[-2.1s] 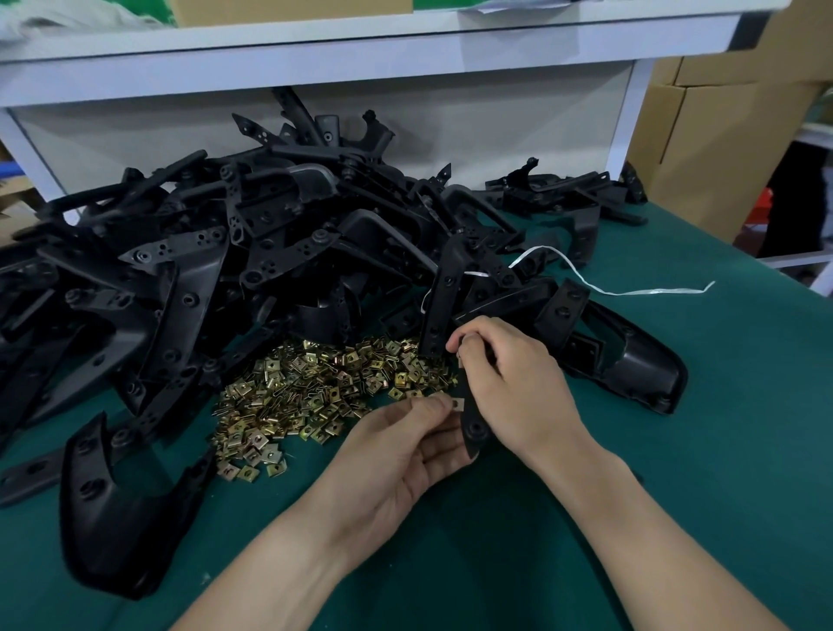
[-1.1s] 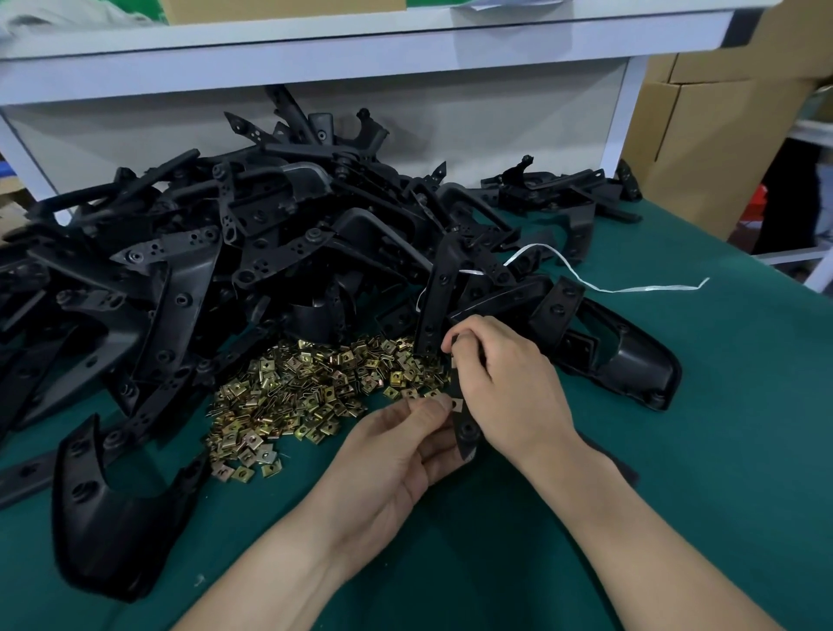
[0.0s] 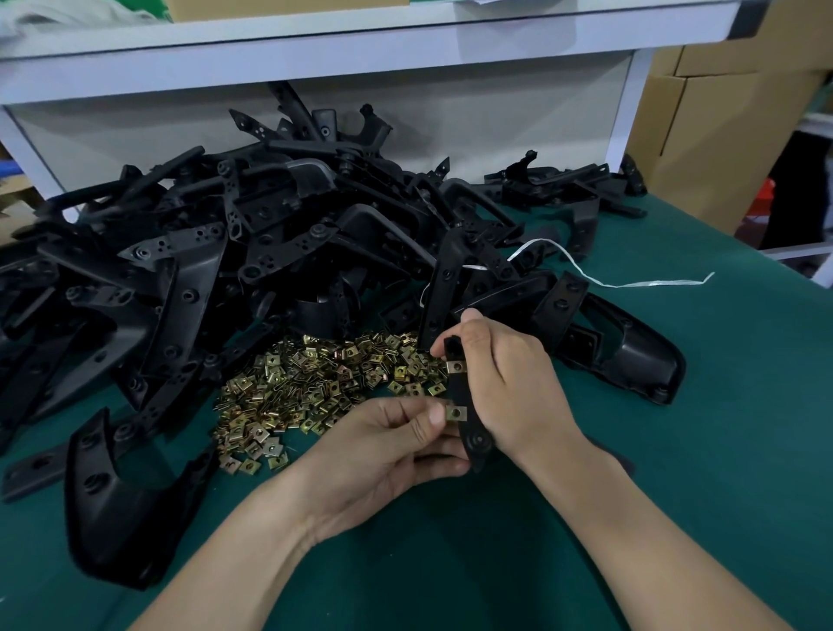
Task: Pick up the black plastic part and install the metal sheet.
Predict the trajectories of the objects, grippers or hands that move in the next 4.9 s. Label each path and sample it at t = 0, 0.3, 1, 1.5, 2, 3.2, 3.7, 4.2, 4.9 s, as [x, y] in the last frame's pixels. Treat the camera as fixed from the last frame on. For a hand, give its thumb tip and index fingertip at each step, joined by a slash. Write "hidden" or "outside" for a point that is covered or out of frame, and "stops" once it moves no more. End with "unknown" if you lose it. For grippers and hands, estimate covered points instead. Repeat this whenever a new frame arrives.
left hand: [445, 408]/[480, 417] [448, 409]/[480, 417] [450, 412]/[479, 429] [451, 413]/[478, 431] [449, 416]/[479, 435] [446, 410]/[468, 429] [447, 408]/[477, 422] [450, 411]/[484, 428] [452, 404]/[475, 418]
right hand: [481, 311]/[435, 351] [480, 313]/[434, 353] [473, 315]/[434, 360] [470, 320]/[432, 364] [468, 321]/[430, 364] [479, 309]/[437, 345] [484, 303]/[446, 336] stops

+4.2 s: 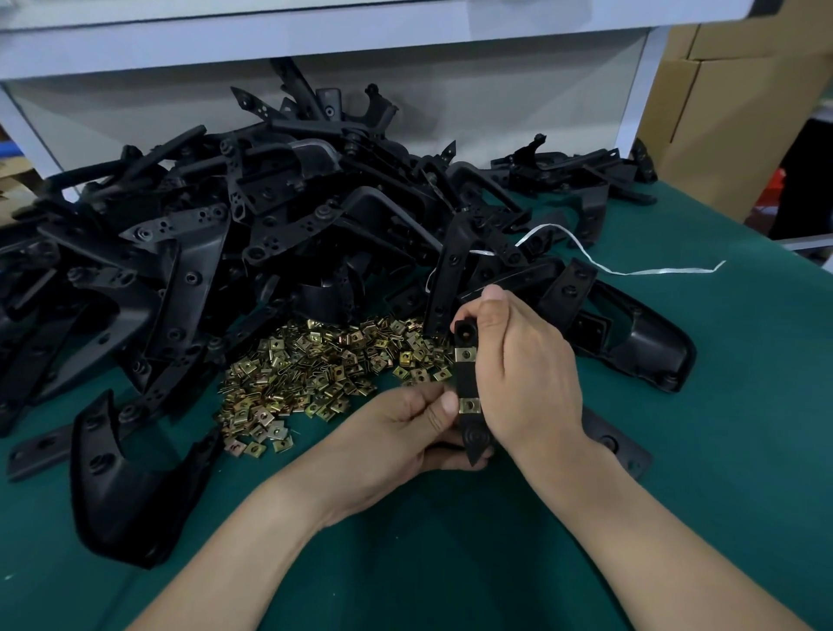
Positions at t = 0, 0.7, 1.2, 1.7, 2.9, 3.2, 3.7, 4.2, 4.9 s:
black plastic bracket: [474, 414] [474, 407] [470, 410] [457, 408] [406, 407] [403, 414] [394, 419] [404, 424] [398, 438]
brass metal clip: [470, 406] [469, 396] [468, 405] [456, 421] [409, 330] [398, 338] [394, 344] [400, 353] [415, 337]
left hand: [457, 396]/[490, 414] [459, 389]/[482, 403] [468, 406]/[462, 422] [433, 356]/[447, 384] [335, 318]/[375, 316] [308, 319]/[363, 323] [296, 309]/[359, 326] [307, 312]/[364, 332] [406, 327]/[449, 351]
right hand: [503, 291]/[458, 319] [499, 287]/[454, 320] [492, 293]/[446, 328] [461, 309]/[436, 348] [448, 307]/[382, 344] [445, 312]/[410, 320] [399, 355]/[382, 327] [407, 367]/[390, 340] [401, 357]/[397, 340]

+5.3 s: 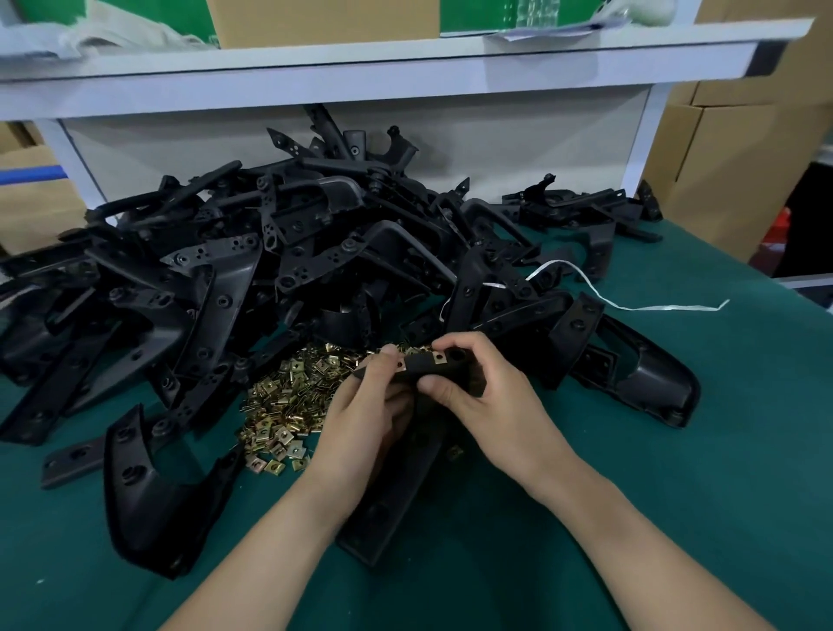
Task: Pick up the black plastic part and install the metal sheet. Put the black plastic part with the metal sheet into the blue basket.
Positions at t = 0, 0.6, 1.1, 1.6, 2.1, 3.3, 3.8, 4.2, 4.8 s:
black plastic bracket: [414, 442] [623, 552] hidden hidden hidden hidden hidden hidden hidden
black plastic bracket: [321, 264] [321, 264] [321, 264] [321, 264] [321, 264] [304, 211] [418, 316] [423, 333] [390, 376]
left hand: [392, 345]/[419, 354] [569, 422]/[589, 436] outside outside [349, 463]/[315, 410] [309, 186]/[294, 185] [363, 335]/[369, 331] [371, 359]/[372, 368] [325, 333]/[369, 336]
right hand: [421, 376]/[430, 344] [587, 390]/[554, 379] outside outside [371, 423]/[369, 371] [420, 363]/[406, 334] [463, 323]/[427, 314] [447, 336]/[421, 330] [407, 396]/[377, 370]

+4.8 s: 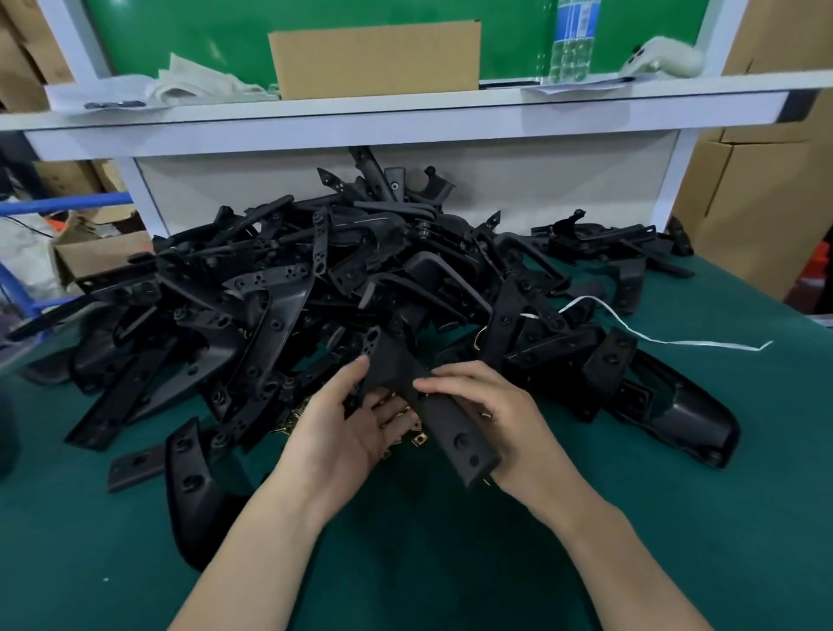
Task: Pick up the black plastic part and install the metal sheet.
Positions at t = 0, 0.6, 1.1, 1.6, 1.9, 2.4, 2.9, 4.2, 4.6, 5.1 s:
black plastic bracket: [427, 401] [461, 410] [470, 427] [500, 433] [505, 431] [500, 440] [502, 439] [499, 439] stops
brass metal clip: hidden hidden hidden hidden hidden [440, 403] [449, 409] [464, 417] [474, 417] [475, 422]
left hand: [372, 358]/[411, 362] [472, 415]/[478, 410] [412, 414]/[377, 378] [402, 414]/[394, 405] [387, 406]/[391, 399] [431, 410]/[448, 387] [439, 409]/[457, 395] [457, 420]/[471, 405] [465, 424]/[477, 407] [468, 428]/[481, 410]
right hand: [446, 421]/[419, 395] [463, 372]/[442, 372] [468, 379]/[448, 377] [503, 387]/[476, 388] [507, 386]/[472, 382] [498, 402]/[473, 376] [499, 400]/[474, 376] [500, 400]/[474, 382] stops

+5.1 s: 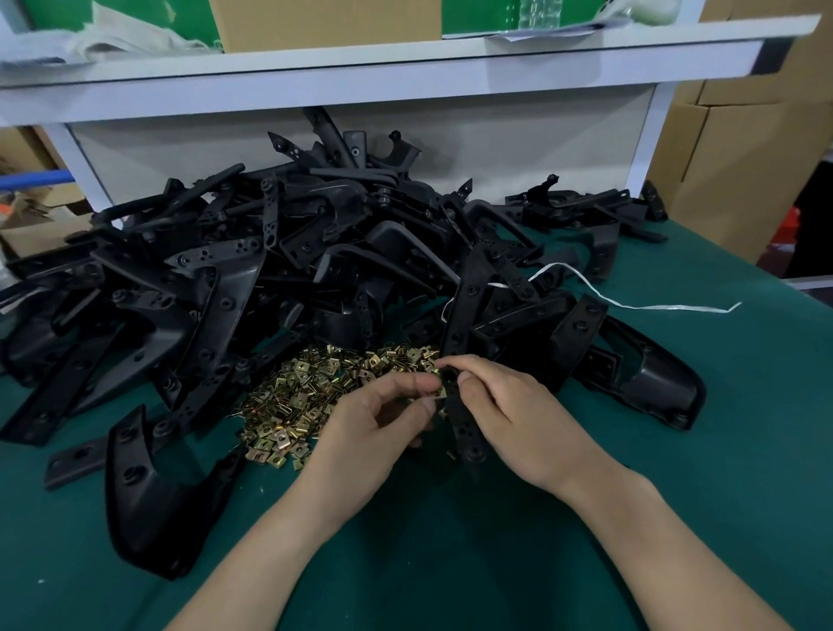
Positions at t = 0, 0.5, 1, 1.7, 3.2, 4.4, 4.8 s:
black plastic bracket: [463, 419] [462, 422] [462, 426] [470, 437] [457, 440] stops
left hand: [430, 403]/[443, 384] [430, 404]/[443, 387] [431, 406]/[443, 389] [429, 399]/[438, 379] [433, 399]/[449, 413] [434, 399]/[463, 406] [436, 401]/[465, 413]
right hand: [463, 373]/[433, 360] [457, 381]/[427, 363] [456, 382]/[425, 364] [462, 381]/[434, 368] [453, 376]/[418, 361] [456, 385]/[439, 368] [452, 388]/[437, 374]

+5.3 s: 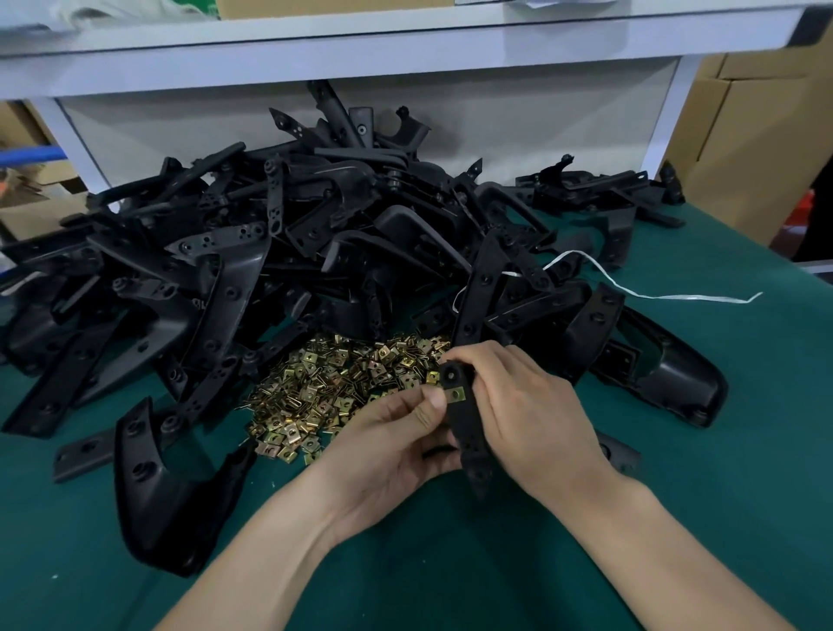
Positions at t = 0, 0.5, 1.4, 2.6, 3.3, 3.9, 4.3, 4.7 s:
black plastic bracket: [469, 429] [467, 427] [467, 401] [478, 399] [474, 404] stops
brass metal clip: [456, 394] [454, 392] [455, 374] [464, 363] stops
brass metal clip: hidden hidden hidden [388, 356] [431, 389] [449, 399] [458, 408] [456, 407]
left hand: [448, 397]/[471, 405] [439, 388]/[463, 399] [389, 397]/[358, 357] [373, 359]/[383, 342] [423, 395]/[447, 372] [441, 402]/[456, 381] [452, 407]/[464, 401] [458, 412]/[463, 406]
right hand: [460, 381]/[451, 361] [475, 365]/[450, 354] [481, 350]/[450, 333] [478, 338]/[459, 336] [472, 346]/[458, 360] [476, 339]/[461, 358] [480, 337]/[462, 353] [476, 340]/[465, 351]

